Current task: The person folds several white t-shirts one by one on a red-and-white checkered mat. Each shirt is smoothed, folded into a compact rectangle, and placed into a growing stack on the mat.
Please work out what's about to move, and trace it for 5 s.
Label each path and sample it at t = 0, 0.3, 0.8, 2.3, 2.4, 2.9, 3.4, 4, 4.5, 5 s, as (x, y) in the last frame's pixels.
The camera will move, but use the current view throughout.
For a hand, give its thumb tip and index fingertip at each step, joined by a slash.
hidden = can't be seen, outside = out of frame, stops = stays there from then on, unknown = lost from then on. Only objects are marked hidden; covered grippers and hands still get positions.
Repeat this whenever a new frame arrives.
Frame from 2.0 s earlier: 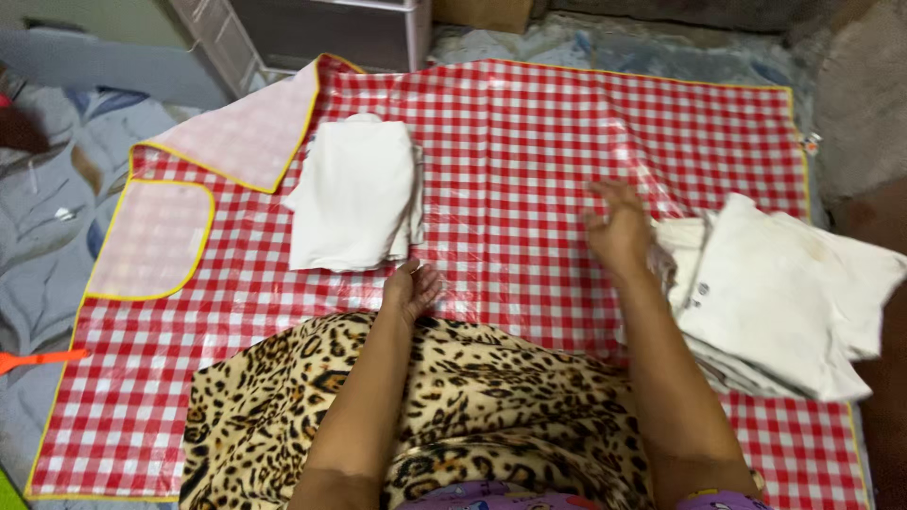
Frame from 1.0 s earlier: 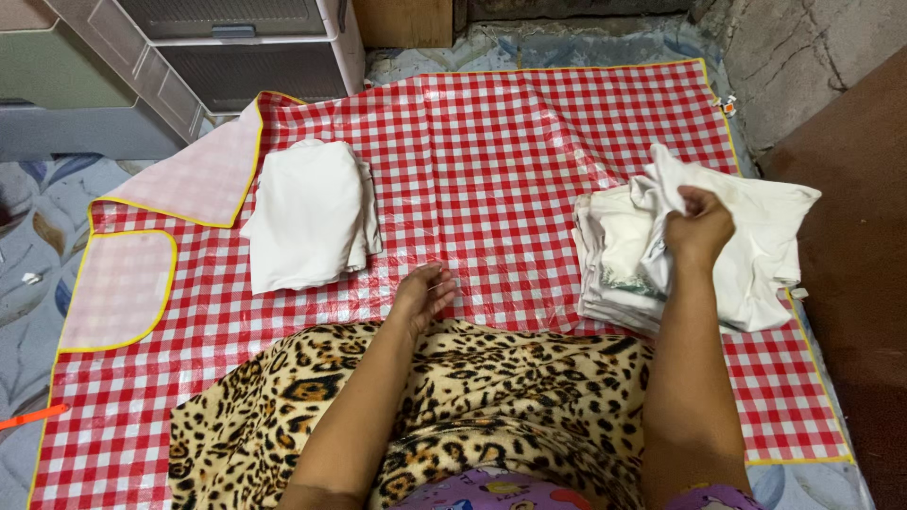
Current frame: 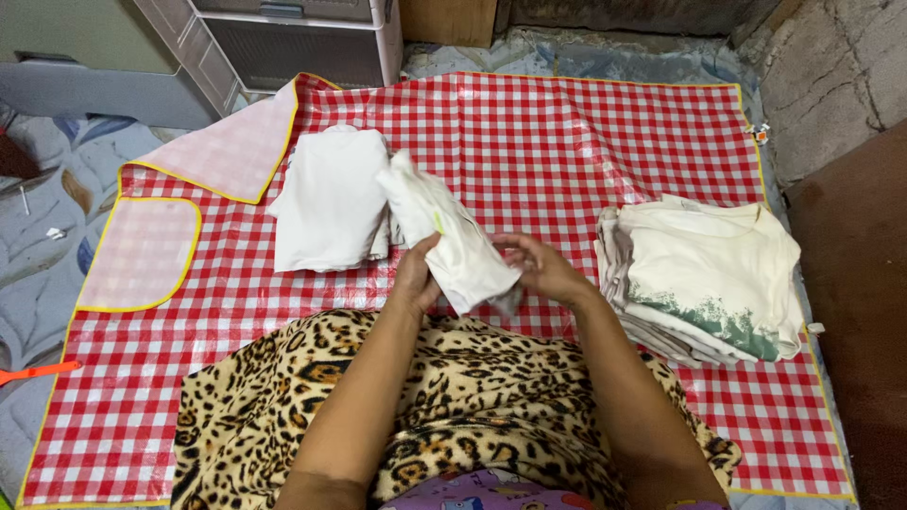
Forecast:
white t-shirt with cartoon print: (451, 238) (476, 243) (489, 242) (476, 238) (474, 240) (471, 244) (471, 244) (468, 245) (474, 243) (485, 249)
left hand: (436, 235)/(447, 233) (468, 240)/(472, 247) (437, 226)/(447, 235) (372, 229)/(356, 198) (369, 230)/(350, 198) (365, 234)/(373, 225) (424, 304)/(424, 300) (431, 309)/(438, 297) (449, 257)/(454, 246) (475, 248)/(479, 242)
right hand: (507, 276)/(495, 242) (481, 266)/(507, 219) (546, 234)/(557, 213) (565, 229)/(575, 214) (567, 232)/(586, 211) (496, 307)/(494, 298) (500, 314)/(496, 301) (494, 299)/(492, 276) (482, 266)/(484, 255) (492, 222)/(485, 219)

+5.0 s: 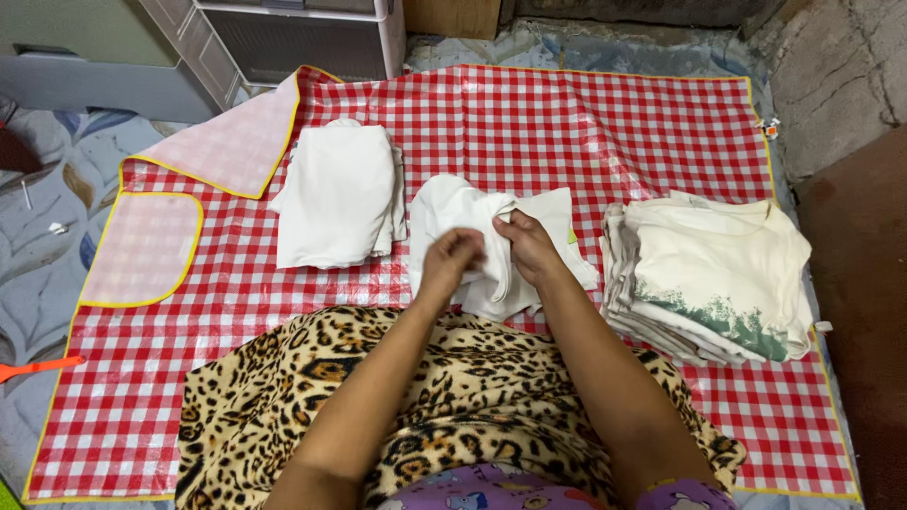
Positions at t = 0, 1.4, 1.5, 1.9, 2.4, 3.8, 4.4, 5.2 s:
white t-shirt with cartoon print: (489, 248) (498, 254) (498, 258) (490, 258) (488, 276) (498, 252) (490, 265) (488, 263)
left hand: (478, 246)/(482, 240) (428, 188)/(433, 190) (441, 190)/(447, 193) (414, 186)/(415, 189) (488, 242)/(478, 219) (410, 172)/(419, 170) (453, 187)/(464, 183) (500, 240)/(474, 204)
right hand: (496, 219)/(489, 216) (539, 264)/(555, 234) (518, 256)/(539, 217) (568, 208)/(566, 201) (529, 181)/(523, 176) (615, 202)/(613, 191) (508, 240)/(528, 245) (519, 197)/(513, 200)

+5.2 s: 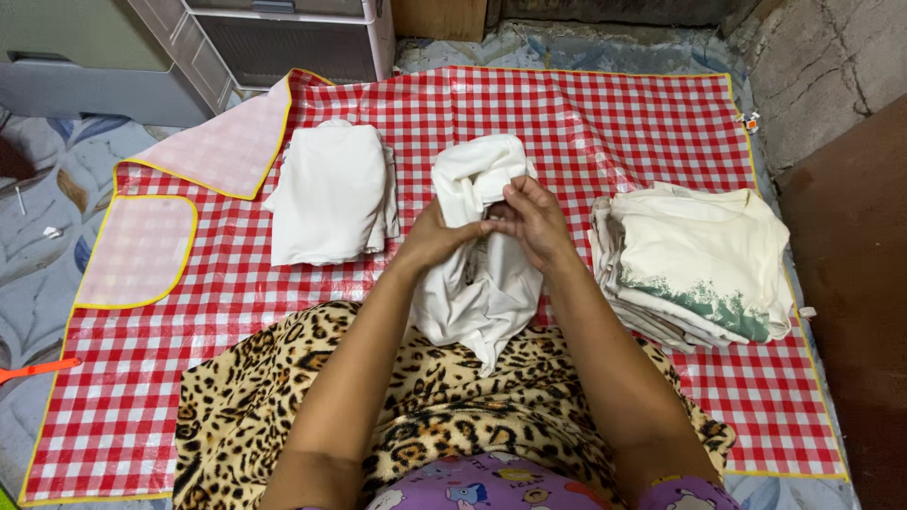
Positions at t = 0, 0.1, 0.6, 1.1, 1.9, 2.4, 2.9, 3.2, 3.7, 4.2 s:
white t-shirt with cartoon print: (479, 252) (474, 248) (473, 254) (481, 254) (477, 263) (478, 250) (481, 251) (498, 262) (500, 257) (492, 235)
left hand: (490, 228)/(464, 195) (478, 217)/(463, 203) (432, 202)/(432, 192) (433, 219)/(424, 215) (443, 203)/(440, 209) (404, 192)/(407, 194) (419, 208)/(392, 220) (467, 220)/(462, 210) (475, 219)/(471, 212) (431, 185)/(427, 183)
right hand: (507, 186)/(501, 189) (512, 181)/(505, 183) (540, 182)/(532, 186) (577, 181)/(569, 184) (499, 229)/(518, 250) (563, 187)/(560, 188) (564, 174)/(555, 182) (562, 179)/(553, 186) (568, 170)/(558, 176) (580, 163)/(578, 165)

